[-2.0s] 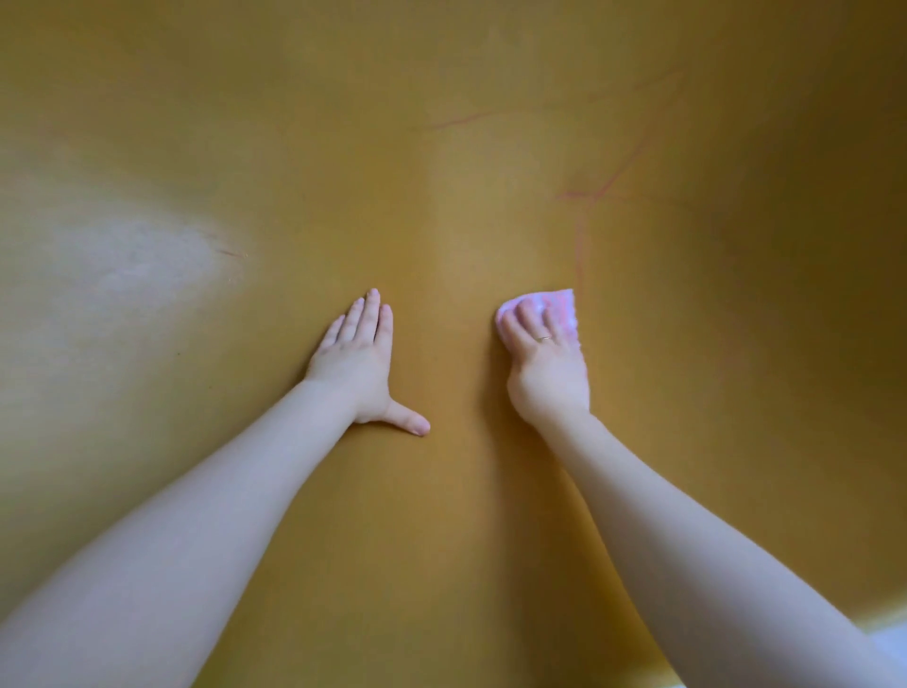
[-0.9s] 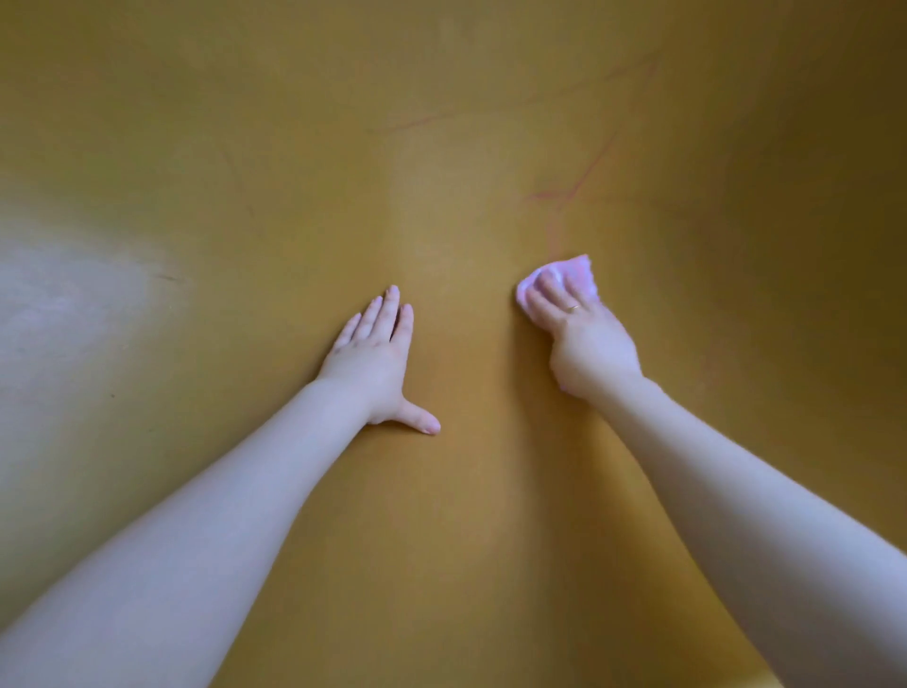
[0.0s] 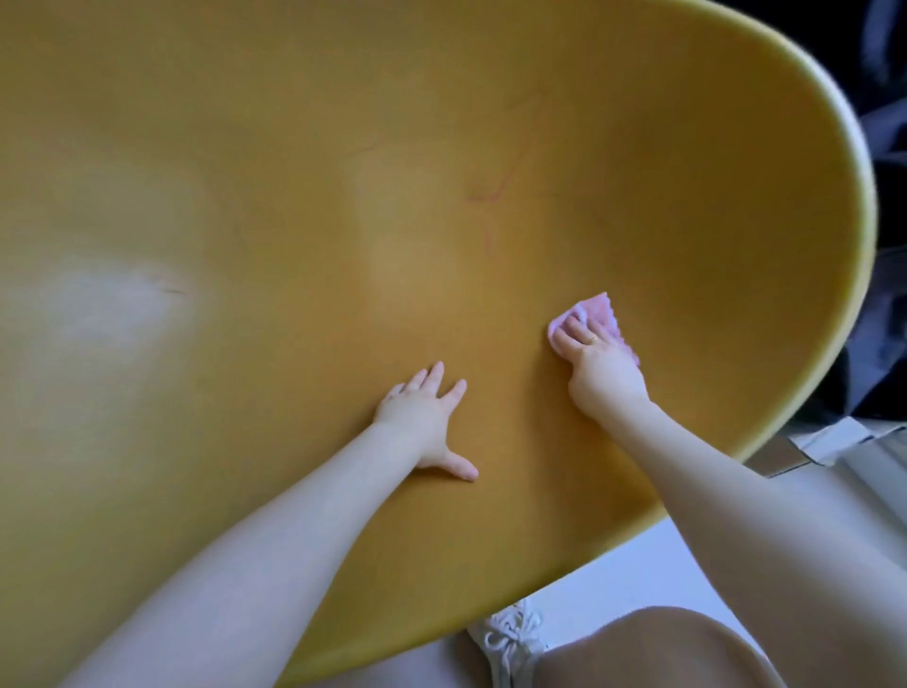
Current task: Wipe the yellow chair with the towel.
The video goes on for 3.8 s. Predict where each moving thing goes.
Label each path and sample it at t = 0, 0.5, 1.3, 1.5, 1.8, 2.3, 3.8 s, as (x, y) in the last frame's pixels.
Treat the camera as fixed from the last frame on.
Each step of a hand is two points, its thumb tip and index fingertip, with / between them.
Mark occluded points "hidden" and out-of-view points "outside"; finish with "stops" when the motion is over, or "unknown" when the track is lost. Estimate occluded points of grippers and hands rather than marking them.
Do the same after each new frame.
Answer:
pink towel: (590, 323) (619, 369) (649, 324) (562, 359) (654, 262) (608, 257) (672, 79)
left hand: (478, 465)/(466, 364) (476, 469)/(461, 364) (480, 462)/(461, 363) (488, 423)/(464, 355) (510, 386)/(466, 349) (528, 368)/(483, 275) (607, 296)/(568, 207)
right hand: (585, 361)/(549, 324) (630, 407)/(592, 370) (612, 367)/(596, 324) (538, 384)/(530, 359) (648, 303)/(633, 261) (607, 280)/(598, 240) (667, 127)/(654, 82)

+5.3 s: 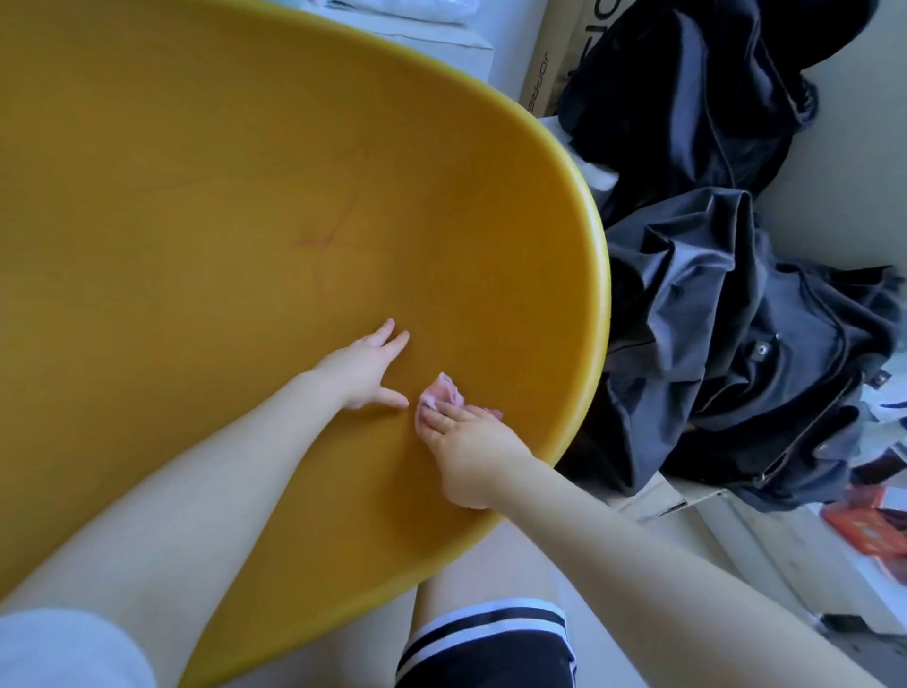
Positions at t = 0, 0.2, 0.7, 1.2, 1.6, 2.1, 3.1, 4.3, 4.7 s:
pink towel: (444, 399) (454, 372) (338, 371) (308, 302) (358, 241) (337, 241) (311, 232) (298, 184) (350, 144)
left hand: (402, 392)/(406, 329) (368, 386)/(391, 356) (268, 397)/(299, 359) (227, 399)/(204, 284) (229, 398)/(202, 282) (232, 368)/(210, 277) (250, 335)/(243, 221) (240, 263)/(203, 137) (239, 259)/(162, 139)
right hand: (451, 448)/(418, 398) (469, 418)/(442, 350) (329, 408)/(319, 358) (293, 342)/(282, 298) (355, 281)/(343, 242) (345, 273)/(323, 236) (298, 282)/(300, 237) (304, 230)/(286, 185) (348, 203)/(335, 157)

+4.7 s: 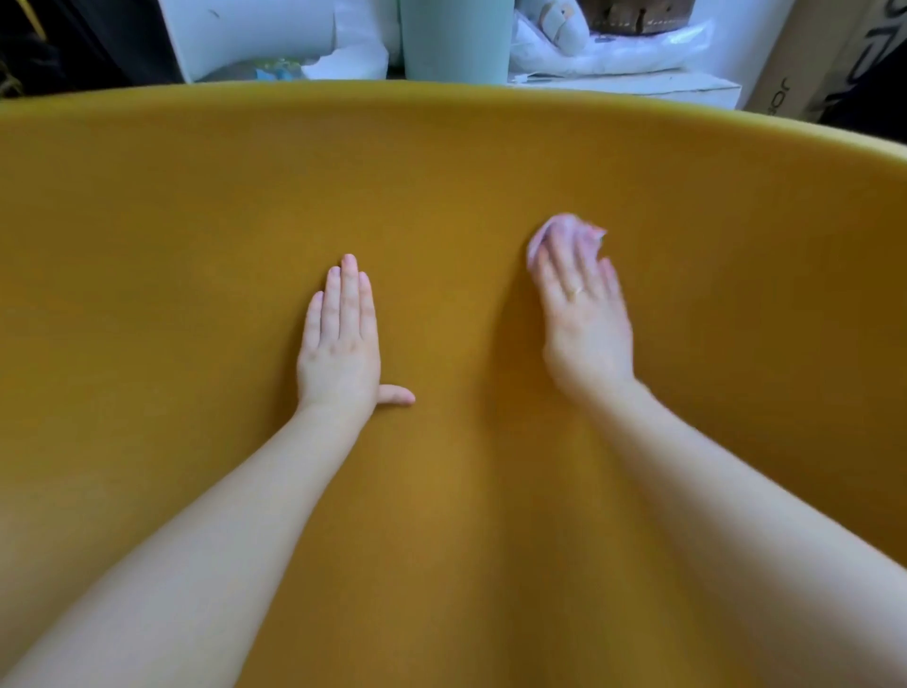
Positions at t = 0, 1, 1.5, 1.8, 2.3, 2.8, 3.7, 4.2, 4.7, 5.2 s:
pink towel: (565, 238) (396, 159) (464, 161) (553, 153) (331, 332) (287, 372) (470, 316) (337, 483) (151, 483) (143, 396)
left hand: (421, 387)/(353, 261) (369, 340)/(318, 179) (374, 344)/(327, 179) (383, 327)/(314, 180) (267, 427)/(221, 284) (231, 434)/(157, 296) (360, 492)/(315, 367) (255, 521)/(230, 415) (113, 558)/outside (89, 561)/outside
right hand: (561, 313)/(541, 255) (398, 226)/(368, 164) (452, 239)/(442, 168) (555, 232)/(531, 158) (350, 365)/(324, 326) (276, 427)/(261, 377) (503, 360)/(470, 325) (373, 526)/(313, 478) (134, 558)/(125, 486) (148, 463)/(125, 393)

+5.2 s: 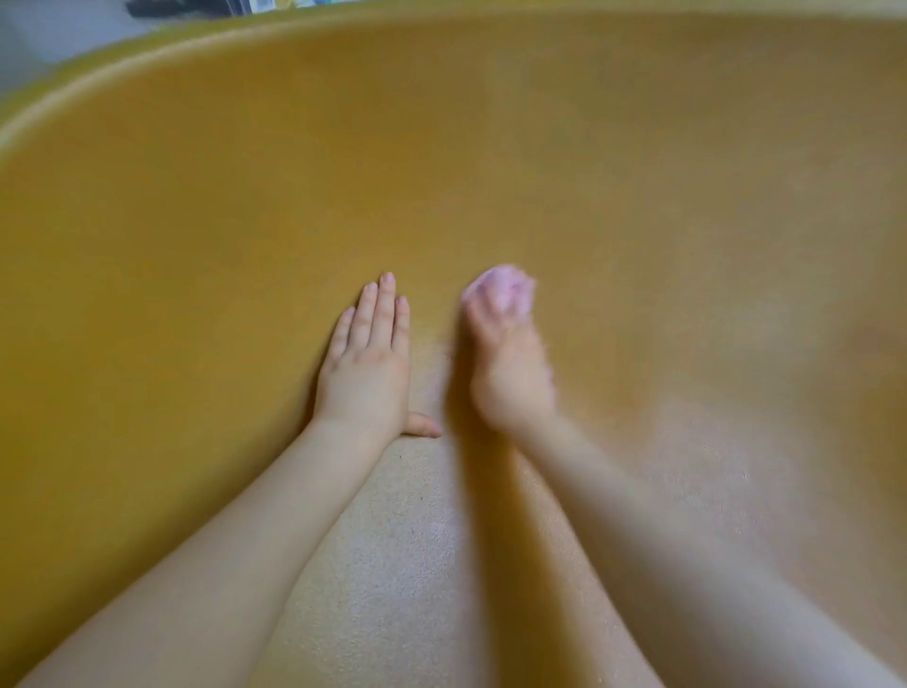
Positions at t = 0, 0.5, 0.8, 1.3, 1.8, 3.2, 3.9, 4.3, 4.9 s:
pink towel: (500, 291) (536, 267) (420, 398) (399, 380) (394, 192) (312, 151) (350, 284) (361, 211) (463, 92)
left hand: (439, 417)/(398, 280) (397, 403)/(365, 267) (393, 402)/(368, 267) (368, 378)/(361, 275) (241, 255)/(272, 167) (249, 110)/(228, 11) (273, 290)/(288, 95) (275, 283)/(297, 106) (270, 291)/(298, 112)
right hand: (494, 350)/(480, 285) (528, 345)/(492, 284) (463, 452)/(410, 409) (396, 453)/(366, 377) (342, 228)/(380, 176) (278, 207)/(261, 134) (382, 327)/(329, 281) (375, 303)/(336, 232) (433, 186)/(423, 103)

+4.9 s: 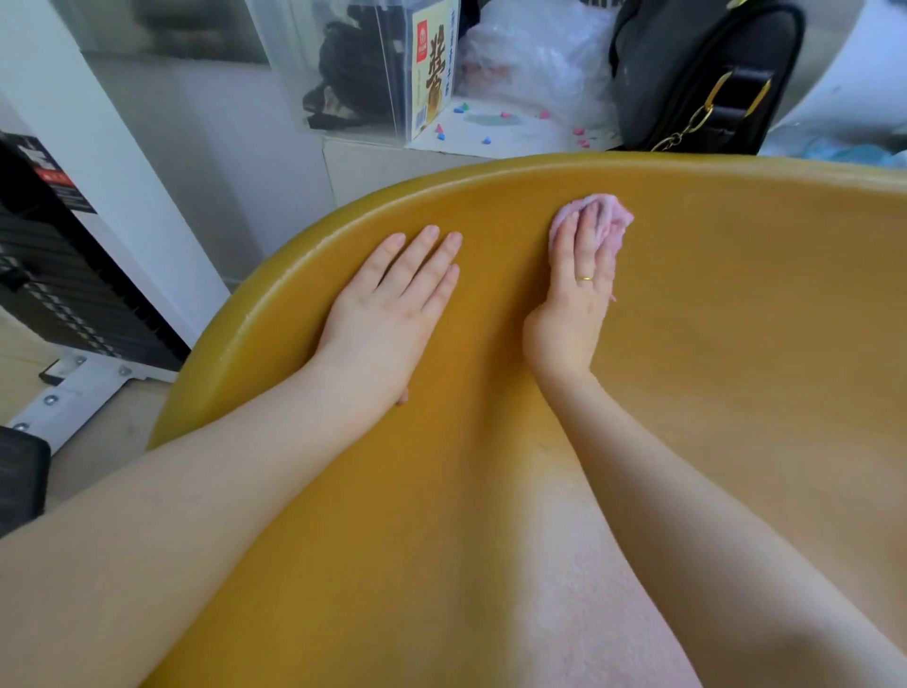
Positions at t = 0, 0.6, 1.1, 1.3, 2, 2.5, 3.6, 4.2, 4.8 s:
pink towel: (592, 224) (671, 180) (743, 184) (609, 224) (553, 361) (526, 408) (614, 417) (592, 398) (556, 450)
left hand: (403, 382)/(454, 242) (448, 321)/(489, 223) (509, 356)/(539, 213) (511, 375)/(541, 221) (502, 439)/(502, 305) (469, 511)/(472, 364) (471, 513)/(478, 368) (486, 506)/(492, 373) (416, 664)/(384, 489)
right hand: (552, 300)/(552, 226) (608, 268)/(619, 184) (728, 262)/(727, 184) (594, 284)/(583, 226) (563, 421)/(531, 366) (544, 472)/(509, 409) (621, 460)/(608, 415) (605, 464)/(571, 402) (580, 503)/(541, 444)

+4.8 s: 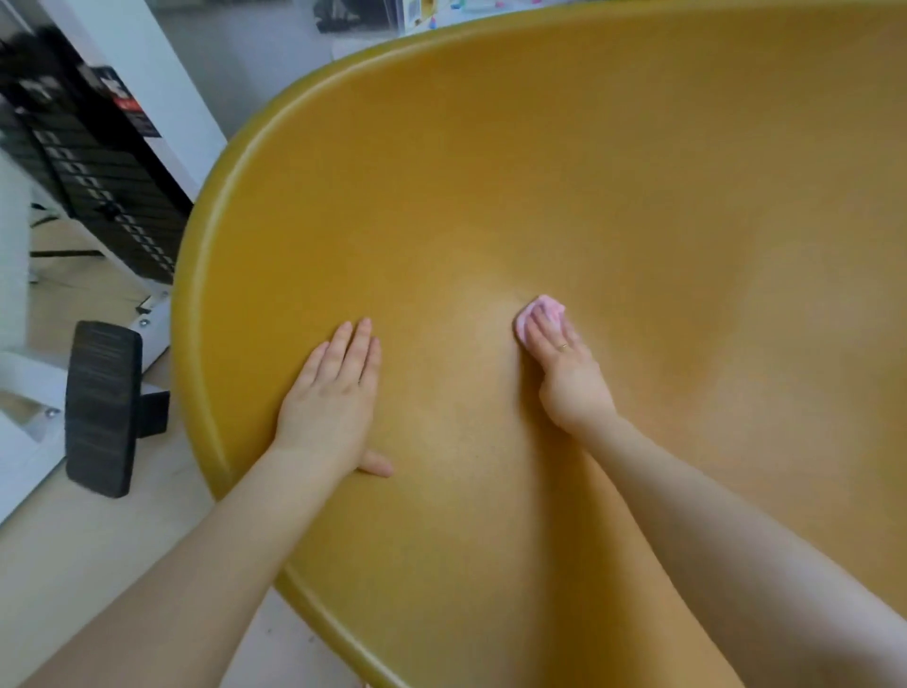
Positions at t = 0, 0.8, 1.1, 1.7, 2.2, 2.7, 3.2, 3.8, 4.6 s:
pink towel: (540, 316) (509, 288) (428, 456) (538, 494) (851, 522) (729, 549) (691, 276) (656, 600) outside
left hand: (401, 458)/(375, 321) (410, 439)/(395, 303) (412, 399)/(431, 341) (500, 555)/(485, 427) (561, 529)/(549, 439) (699, 534)/(712, 462) (605, 411)/(635, 304) (605, 445)/(639, 396) outside/(467, 523)
right hand: (561, 361)/(528, 313) (472, 334)/(489, 294) (430, 510)/(418, 455) (513, 553)/(509, 481) (871, 590)/(805, 553) (727, 621)/(704, 551) (736, 306)/(700, 300) (725, 675)/(639, 605) outside

